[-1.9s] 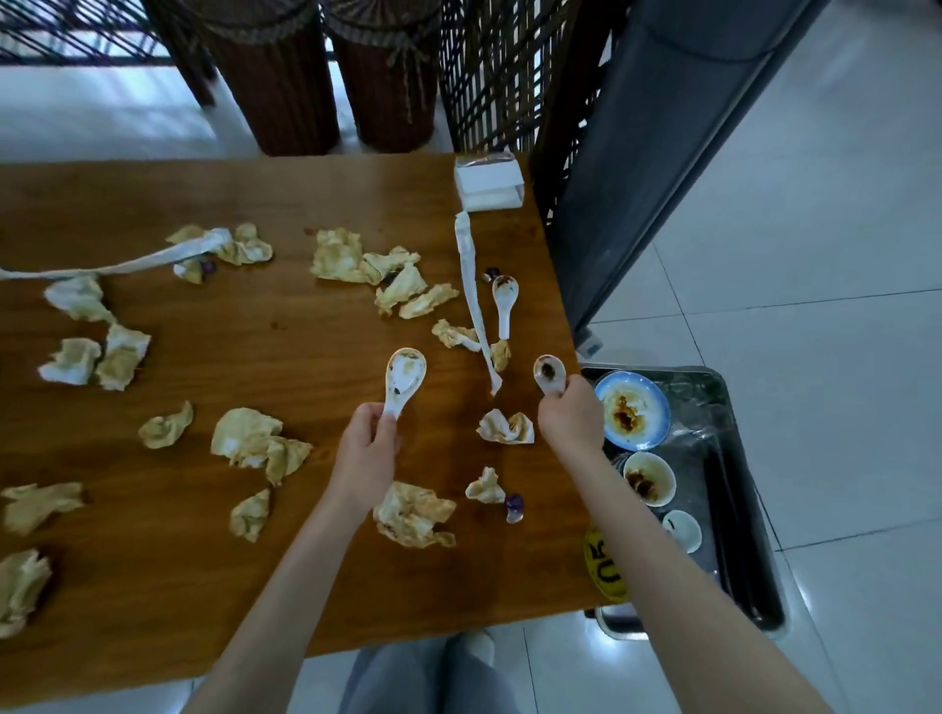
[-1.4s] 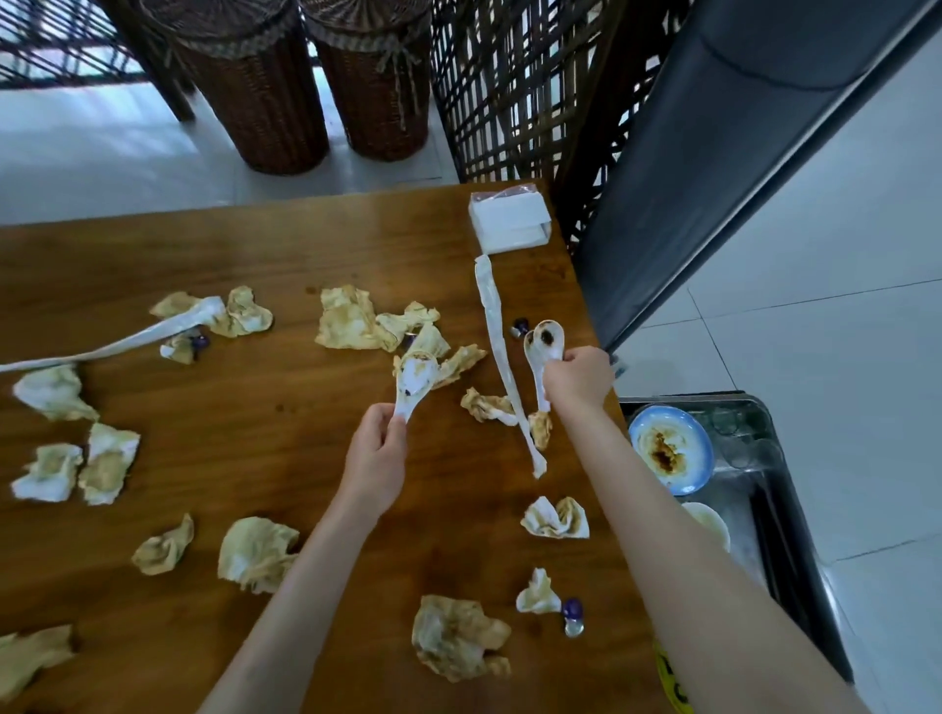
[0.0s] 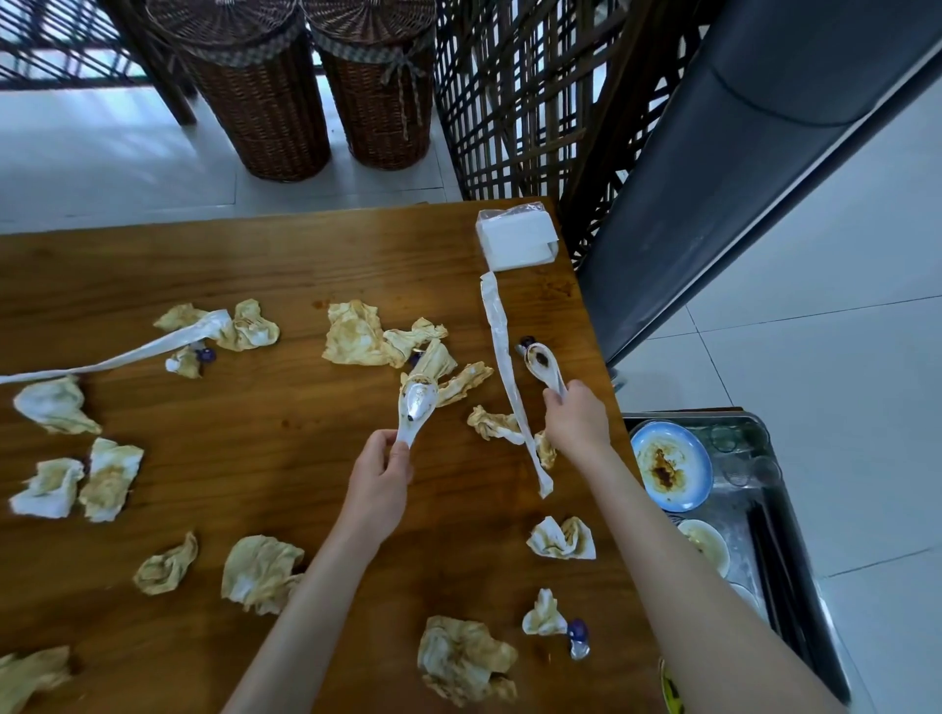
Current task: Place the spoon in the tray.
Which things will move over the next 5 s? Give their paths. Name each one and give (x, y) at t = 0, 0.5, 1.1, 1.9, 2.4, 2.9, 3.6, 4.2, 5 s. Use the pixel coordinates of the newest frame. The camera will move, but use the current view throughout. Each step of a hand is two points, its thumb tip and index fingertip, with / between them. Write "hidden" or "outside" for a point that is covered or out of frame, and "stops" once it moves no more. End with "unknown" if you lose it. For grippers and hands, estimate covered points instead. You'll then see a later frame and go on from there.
white ceramic spoon: (415, 408) (508, 443) (738, 526) (721, 520) (720, 505) (742, 501) (758, 505) (751, 501) (749, 510)
white ceramic spoon with dark stain: (545, 367) (590, 378) (733, 451) (723, 505) (707, 495) (709, 495) (709, 496) (709, 499) (707, 509)
white ceramic spoon: (542, 369) (603, 391) (811, 495) (767, 527) (740, 508) (742, 522) (746, 509) (748, 512) (757, 523)
left hand: (404, 434)/(414, 432) (494, 473)/(510, 485) (728, 561)/(743, 573) (716, 544)/(720, 551) (712, 537)/(724, 535) (736, 522)/(744, 520) (752, 526)/(763, 525) (751, 525)/(747, 516) (746, 533)/(756, 532)
right hand: (550, 385)/(553, 397) (618, 419)/(604, 427) (818, 524)/(823, 560) (772, 540)/(780, 569) (744, 522)/(737, 546) (750, 538)/(745, 542) (743, 543)/(752, 540) (745, 529)/(756, 532) (774, 541)/(771, 535)

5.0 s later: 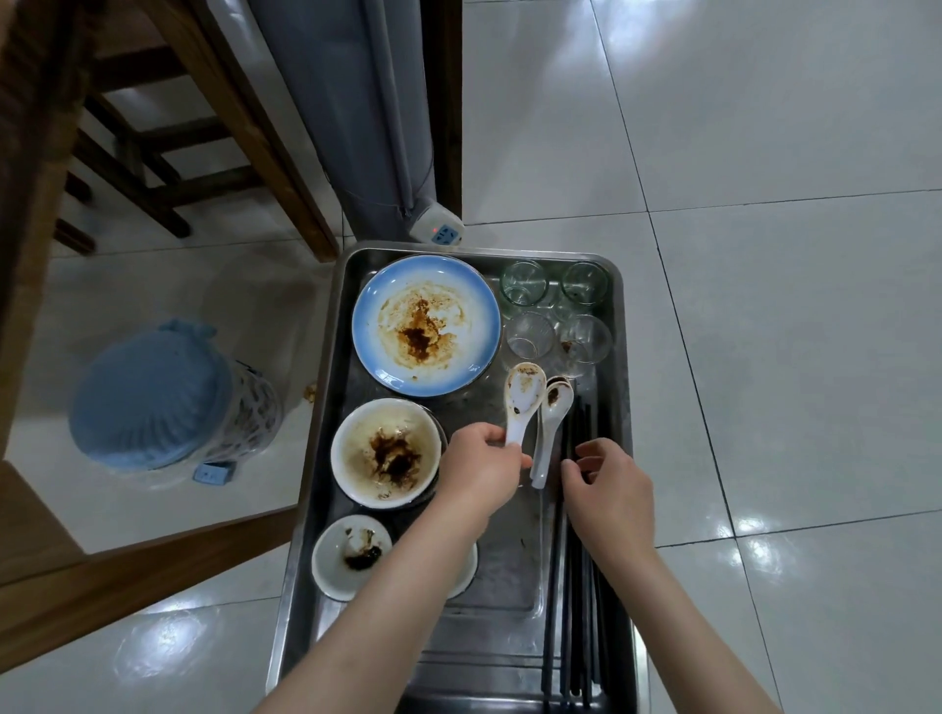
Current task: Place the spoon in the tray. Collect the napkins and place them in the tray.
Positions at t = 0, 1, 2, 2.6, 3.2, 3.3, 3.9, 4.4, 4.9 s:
left hand: (512, 436)/(521, 434) (510, 437)/(493, 425) (516, 431)/(498, 395) (289, 407)/(250, 312) unknown
right hand: (571, 456)/(575, 448) (571, 466)/(578, 454) (571, 460)/(580, 439) (476, 426)/(492, 367) unknown

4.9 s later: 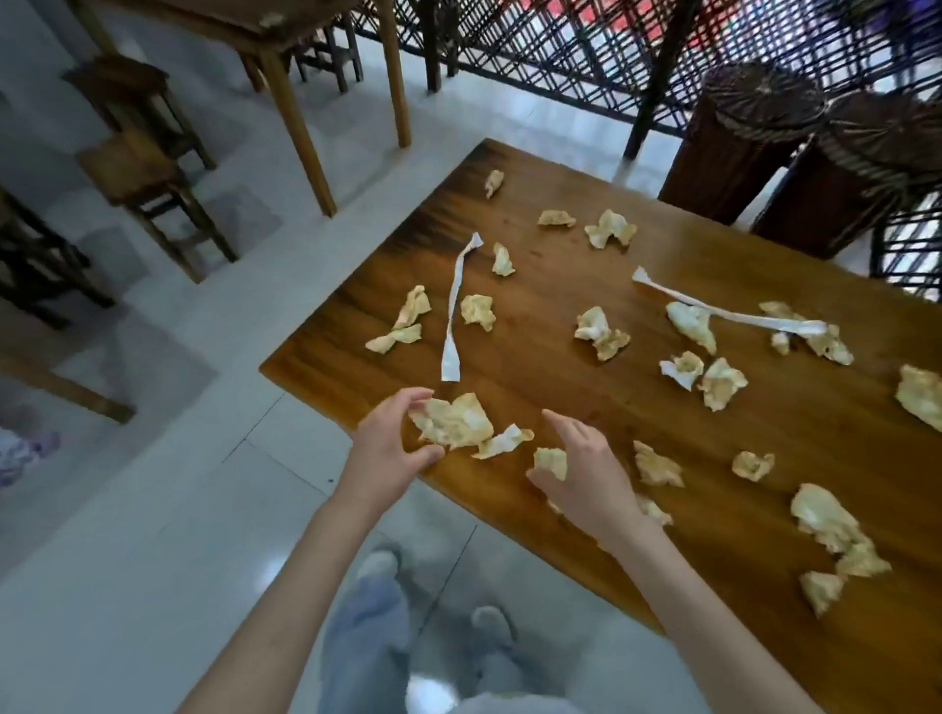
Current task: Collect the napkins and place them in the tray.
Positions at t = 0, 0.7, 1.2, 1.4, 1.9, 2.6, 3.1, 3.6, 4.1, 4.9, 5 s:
large crumpled stained napkin: (453, 420) (474, 420) (475, 414) (475, 416) (470, 387) (449, 328) (445, 326) (487, 302) (500, 311) (517, 264) (518, 265)
small white and yellow napkin: (503, 442) (492, 443) (494, 447) (500, 444) (544, 468) (516, 387) (518, 380) (537, 364) (560, 341) (591, 318) (591, 317)
long white paper strip: (453, 306) (453, 306) (453, 306) (453, 306) (453, 306) (453, 306) (467, 275) (535, 269) (557, 285) (572, 249) (573, 249)
twisted stained napkin: (402, 322) (402, 322) (402, 322) (402, 322) (402, 322) (402, 322) (382, 335) (428, 305) (438, 301) (455, 255) (456, 253)
crumpled yellow napkin: (477, 311) (477, 311) (477, 311) (477, 311) (477, 311) (477, 311) (477, 311) (486, 284) hidden hidden hidden
small stained napkin: (502, 261) (502, 261) (502, 261) (502, 261) (502, 261) (502, 261) (502, 261) (502, 261) (502, 261) (515, 241) (517, 242)
crumpled white and yellow napkin: (601, 333) (601, 333) (601, 333) (601, 333) (601, 333) (601, 333) (601, 333) (601, 333) (601, 333) (607, 317) (608, 314)
left hand: (450, 448)/(436, 393) (464, 436)/(479, 394) (465, 420)/(480, 392) (463, 420)/(477, 401) (460, 389)/(469, 375) (465, 338)/(449, 306) (441, 339)/(451, 306) (486, 315)/(498, 269) (495, 316)/(512, 284) (514, 269)/(525, 236) (513, 272)/(526, 238)
right hand: (526, 464)/(545, 405) (493, 449)/(499, 426) (509, 453)/(501, 438) (514, 456)/(508, 441) (551, 476)/(549, 460) (523, 398)/(515, 383) (525, 392)/(518, 377) (542, 377)/(538, 359) (565, 353)/(563, 333) (598, 328)/(603, 310) (600, 324)/(605, 307)

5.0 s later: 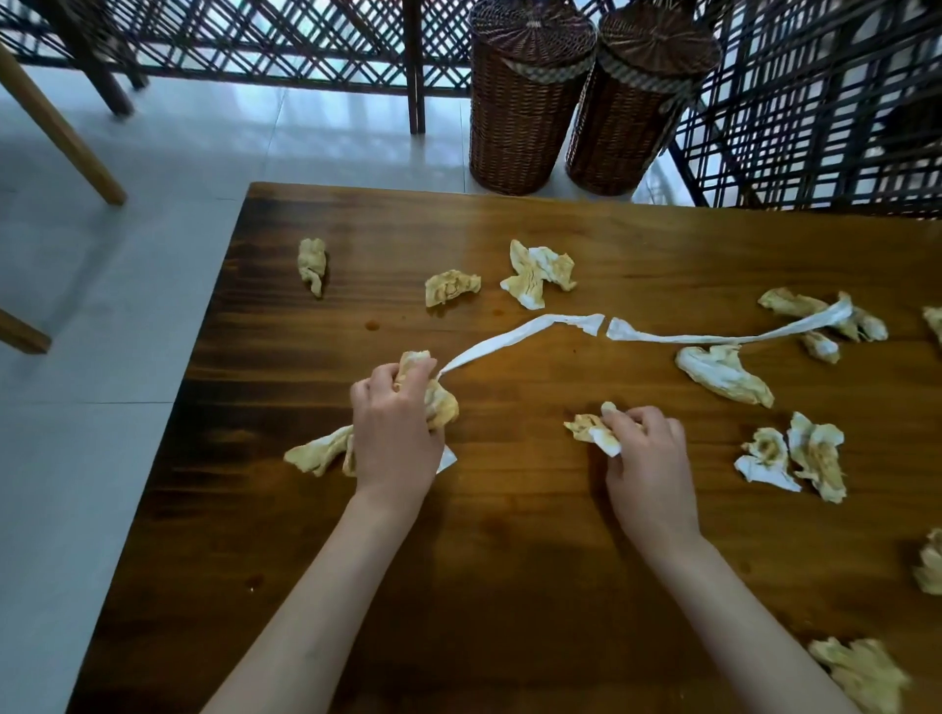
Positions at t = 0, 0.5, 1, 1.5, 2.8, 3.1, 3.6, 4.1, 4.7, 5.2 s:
large crumpled stained napkin: (433, 397) (398, 337) (457, 288) (394, 241) (365, 273) (432, 296) (766, 416) outside outside outside
small white and yellow napkin: (595, 431) (569, 300) (559, 254) (573, 235) (555, 289) (624, 336) outside outside outside outside
long white paper strip: (512, 336) (480, 294) (505, 264) (484, 225) (437, 216) (525, 247) outside outside outside outside
twisted stained napkin: (319, 450) (319, 346) (373, 247) (329, 216) (290, 260) hidden hidden hidden hidden hidden
small stained napkin: (415, 362) (385, 296) (447, 257) (378, 209) (347, 242) (417, 257) hidden hidden hidden hidden
small yellow napkin: (450, 287) (450, 287) (478, 274) (404, 246) (380, 268) (455, 290) hidden hidden hidden hidden
crumpled white and yellow napkin: (537, 272) (537, 272) (537, 272) (537, 272) (578, 272) (654, 317) hidden hidden hidden hidden
left hand: (435, 416)/(429, 352) (400, 351)/(402, 291) (471, 299)/(460, 253) (400, 247)/(391, 211) (367, 280)/(358, 244) (436, 305)/(430, 264) (753, 444)/(784, 382) outside outside outside
right hand: (620, 442)/(606, 407) (589, 313)/(575, 273) (571, 265)/(559, 230) (586, 252)/(579, 208) (578, 299)/(562, 275) (659, 352)/(635, 315) outside outside outside outside

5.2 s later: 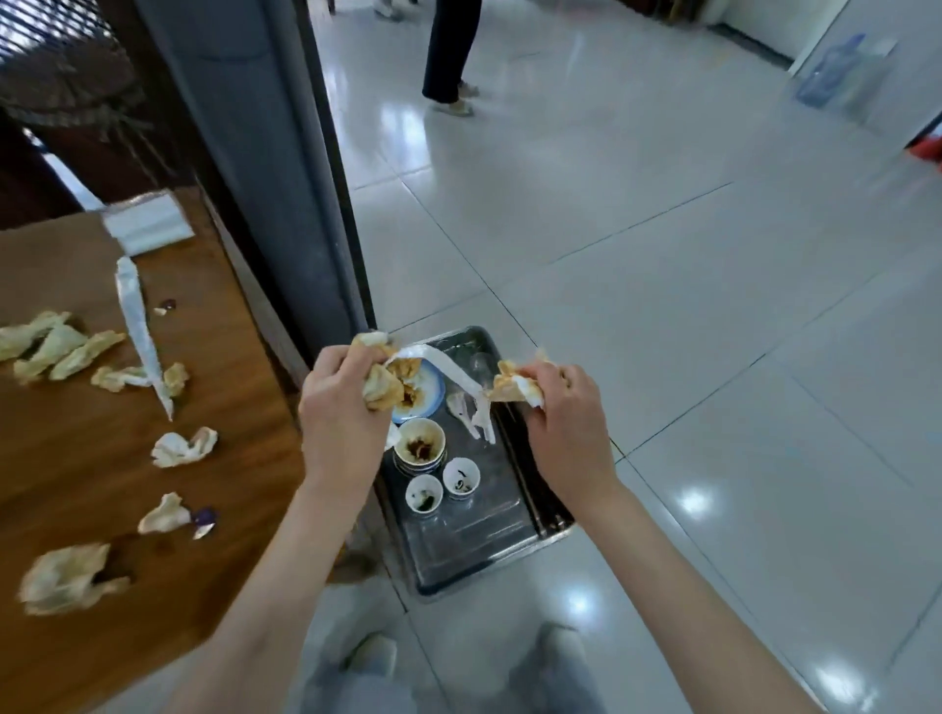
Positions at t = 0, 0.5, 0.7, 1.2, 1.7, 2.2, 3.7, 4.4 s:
large crumpled stained napkin: (383, 380) (470, 382) (471, 389) (475, 403) (474, 408) (479, 411) (468, 421) (468, 421)
small white and yellow napkin: (518, 386) (543, 399) (527, 415) (514, 433) (509, 438) (516, 442) (492, 414) (484, 420)
long white paper strip: (447, 365) (492, 364) (494, 371) (497, 380) (503, 377) (502, 382) (508, 367) (508, 367)
left hand: (383, 387)/(385, 357) (469, 387)/(469, 367) (474, 392)/(472, 377) (478, 409)/(475, 394) (480, 417)/(463, 393) (484, 415)/(469, 384) (444, 423)/(431, 387) (413, 473)/(359, 421)
right hand: (529, 395)/(521, 367) (556, 401)/(540, 387) (538, 414)/(524, 401) (521, 435)/(512, 423) (516, 442)/(508, 429) (526, 447)/(516, 434) (485, 434)/(484, 395) (503, 471)/(476, 388)

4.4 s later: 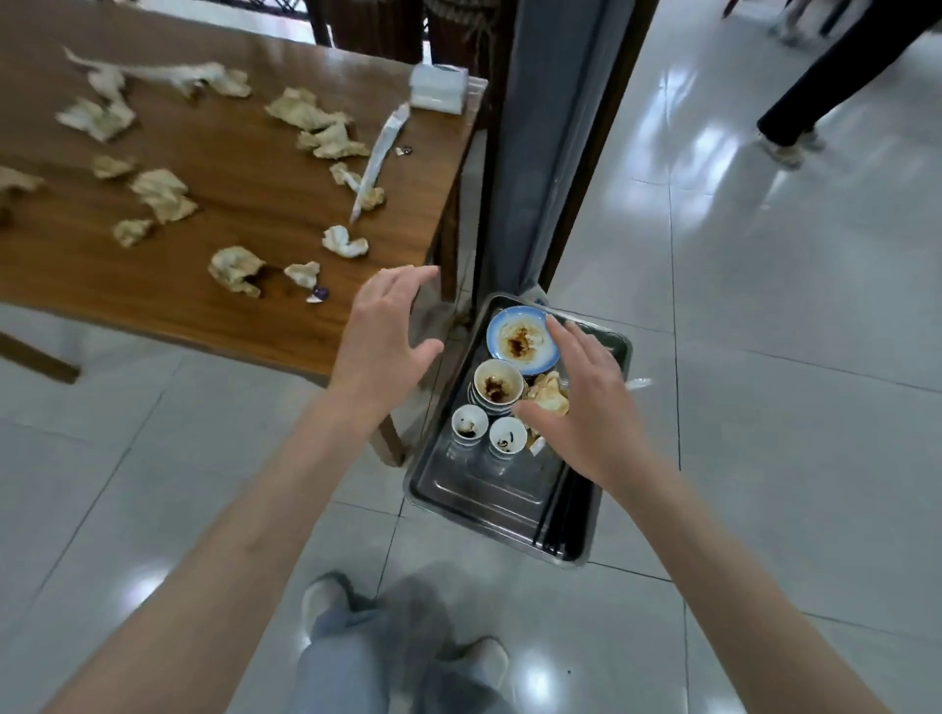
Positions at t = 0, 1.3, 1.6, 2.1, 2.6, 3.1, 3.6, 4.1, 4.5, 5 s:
crumpled brownish napkin: (237, 269) (237, 269) (237, 269) (241, 269) (247, 262) (229, 239) (233, 244) (236, 252) (201, 250) (166, 219)
crumpled white napkin: (344, 241) (344, 241) (344, 241) (344, 241) (311, 269) (316, 242) (313, 245) (310, 249) (308, 252) (258, 221)
small white napkin: (302, 274) (302, 274) (302, 274) (302, 274) (301, 263) (304, 232) hidden hidden hidden hidden
left hand: (441, 338)/(432, 260) (155, 286)/(156, 228) (230, 267)/(234, 226) (247, 262)/(246, 262) (251, 262)/(249, 256) (227, 232)/(228, 228) (233, 235)/(235, 230) (237, 260)/(234, 240) (194, 228)/(209, 214) (180, 219)/(164, 175)
right hand: (512, 402)/(548, 316) (233, 313)/(269, 246) (278, 287)/(302, 231) (276, 277)/(305, 229) (302, 272)/(315, 263) (307, 230)/(311, 243) (296, 282)/(325, 270) (297, 275)/(308, 271) (289, 250)/(292, 239) (249, 214)/(242, 199)

